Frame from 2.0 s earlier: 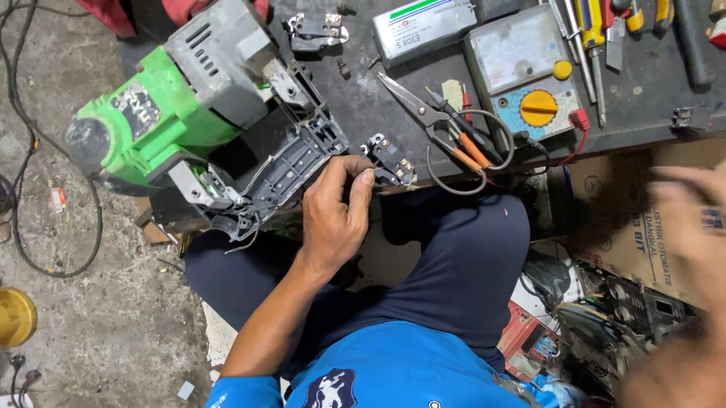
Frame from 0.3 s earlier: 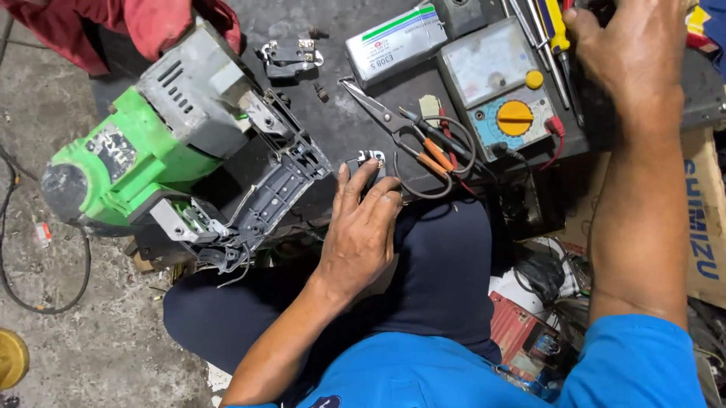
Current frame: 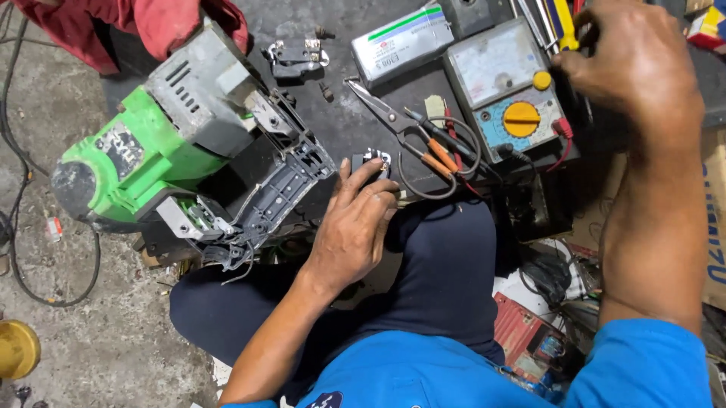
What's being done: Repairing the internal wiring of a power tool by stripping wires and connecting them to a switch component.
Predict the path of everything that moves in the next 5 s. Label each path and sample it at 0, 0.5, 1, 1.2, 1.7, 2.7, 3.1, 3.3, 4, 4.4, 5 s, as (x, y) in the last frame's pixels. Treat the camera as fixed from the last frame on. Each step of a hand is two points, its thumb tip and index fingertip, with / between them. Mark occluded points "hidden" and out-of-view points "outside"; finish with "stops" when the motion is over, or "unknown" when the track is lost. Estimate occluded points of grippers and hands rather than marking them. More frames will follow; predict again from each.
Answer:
yellow and blue screwdriver: (569, 45) (602, 21) (601, 86) (503, 108) (429, 119) (414, 146) (398, 142) (390, 152) (354, 149) (398, 110) (396, 120)
left hand: (389, 206)/(392, 208) (385, 212)/(386, 211) (380, 215)/(381, 215) (381, 212)/(382, 209) (379, 209)/(381, 206) (377, 210)/(382, 205) (377, 211)/(382, 206) (381, 213)/(382, 208) (376, 207)/(382, 203) (374, 209)/(384, 203) (351, 210)/(355, 209)
right hand: (558, 56)/(580, 16) (612, 33)/(622, 29) (625, 85)/(588, 55) (463, 114)/(532, 63) (400, 133)/(478, 57) (387, 148)/(423, 118) (389, 131)/(398, 107) (416, 113)/(413, 115) (416, 100)/(410, 119) (403, 112)/(424, 57) (412, 114)/(411, 70)

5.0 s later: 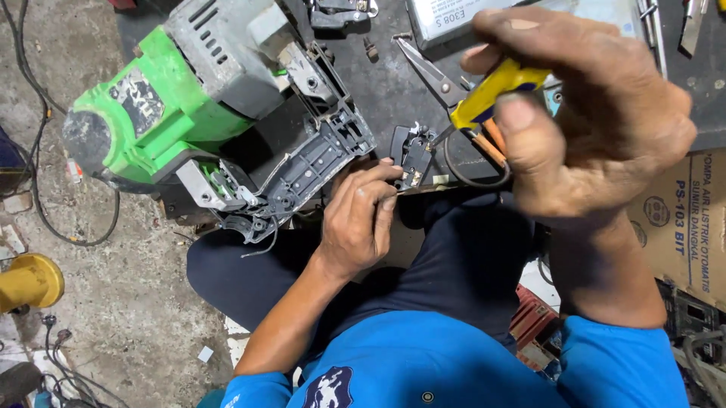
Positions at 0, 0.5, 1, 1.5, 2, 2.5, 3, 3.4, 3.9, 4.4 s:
yellow and blue screwdriver: (479, 102) (480, 101) (486, 81) (485, 83) (493, 87) (516, 51) (475, 83) (462, 93) stops
thin wire with stripped end: hidden hidden hidden (403, 191) (401, 190) (390, 190) (379, 193) (376, 211) (394, 205) hidden
left hand: (390, 194)/(393, 193) (387, 193)/(392, 192) (389, 192)/(392, 190) (392, 193)/(395, 190) (390, 190)/(395, 189) (382, 194)/(385, 192) (371, 199)/(373, 194) (366, 218)/(368, 215) (384, 210)/(389, 206) (390, 196)/(394, 191)
right hand: (507, 97)/(516, 36) (510, 96)/(534, 29) (466, 102)/(520, 15) (494, 75)/(504, 14) (492, 76)/outside (519, 112)/(580, 106) (479, 117)/(498, 127) (457, 142)/(447, 141) (422, 143)/(445, 148) (425, 143)/(451, 154)

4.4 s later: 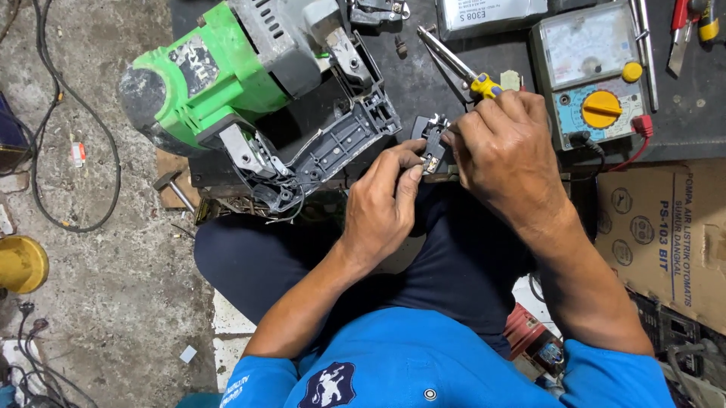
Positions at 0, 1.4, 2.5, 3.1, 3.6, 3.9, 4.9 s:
right hand: (447, 127)/(470, 138) (452, 127)/(466, 137) (462, 130)/(466, 131) (472, 130)/(465, 133) (460, 129)/(467, 134) (452, 131)/(463, 127) (461, 135)/(459, 136)

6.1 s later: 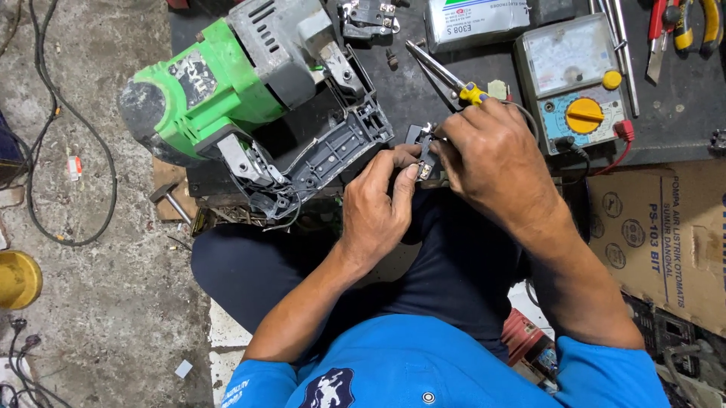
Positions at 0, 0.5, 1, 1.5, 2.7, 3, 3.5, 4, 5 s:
left hand: (412, 166)/(412, 169) (413, 167)/(415, 168) (413, 165)/(416, 166) (414, 164)/(416, 164) (419, 178)/(421, 163) (422, 179)/(422, 164) (423, 182)/(423, 168) (419, 184)/(418, 168) (411, 186)/(415, 178)
right hand: (438, 144)/(450, 140) (442, 147)/(451, 142) (446, 144)/(450, 146) (447, 141)/(447, 146) (434, 168)/(441, 140) (435, 171)/(438, 145) (436, 177)/(443, 150) (433, 181)/(435, 168) (424, 189)/(411, 187)

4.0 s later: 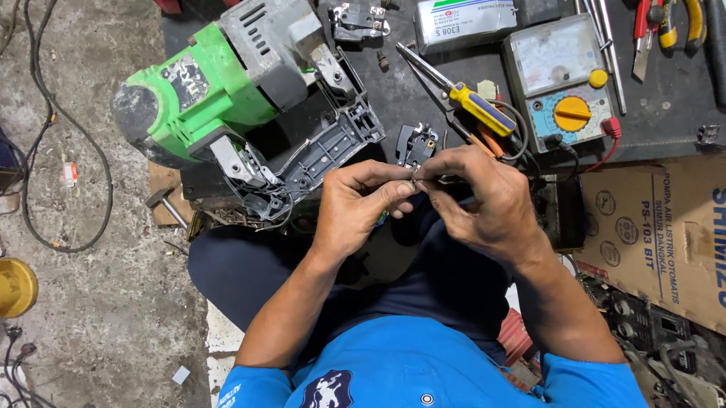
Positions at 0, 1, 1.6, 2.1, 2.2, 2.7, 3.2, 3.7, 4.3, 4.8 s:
left hand: (412, 184)/(411, 168) (405, 186)/(408, 178) (409, 194)/(413, 187) (413, 192)/(419, 180) (414, 193)/(420, 182) (413, 191)/(411, 177) (410, 186)/(408, 174) (407, 185)/(413, 181) (406, 187)/(410, 177) (410, 191)/(415, 185)
right hand: (425, 180)/(428, 167) (416, 187)/(403, 186) (421, 184)/(397, 186) (427, 192)/(421, 196) (428, 192)/(425, 197) (424, 186)/(424, 190) (419, 178)/(427, 176) (418, 184)/(431, 159) (431, 187)/(421, 185) (423, 187)/(422, 184)

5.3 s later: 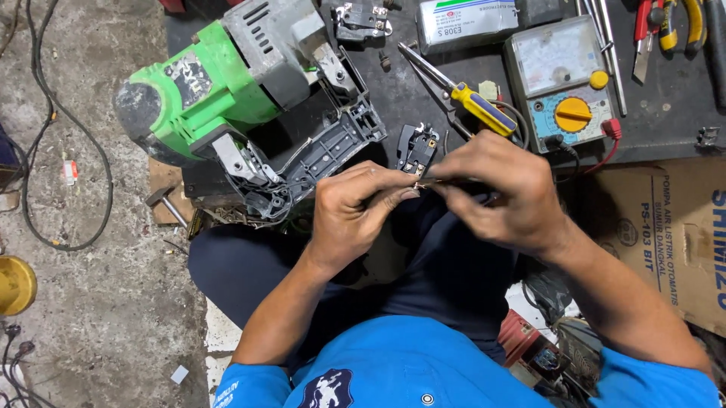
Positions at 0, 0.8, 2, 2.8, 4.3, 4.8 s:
thin wire with stripped end: (424, 186) (423, 201) (411, 194) (423, 202) (413, 200) (411, 198)
left hand: (412, 184)/(418, 180) (418, 199)/(427, 196) (412, 197)/(411, 184) (420, 204)/(426, 201) (415, 203)/(413, 192) (414, 201)/(411, 190)
right hand: (439, 183)/(430, 176) (427, 195)/(433, 207) (426, 203)/(423, 199) (426, 201)/(422, 206) (420, 200)/(419, 200) (436, 185)/(438, 177)

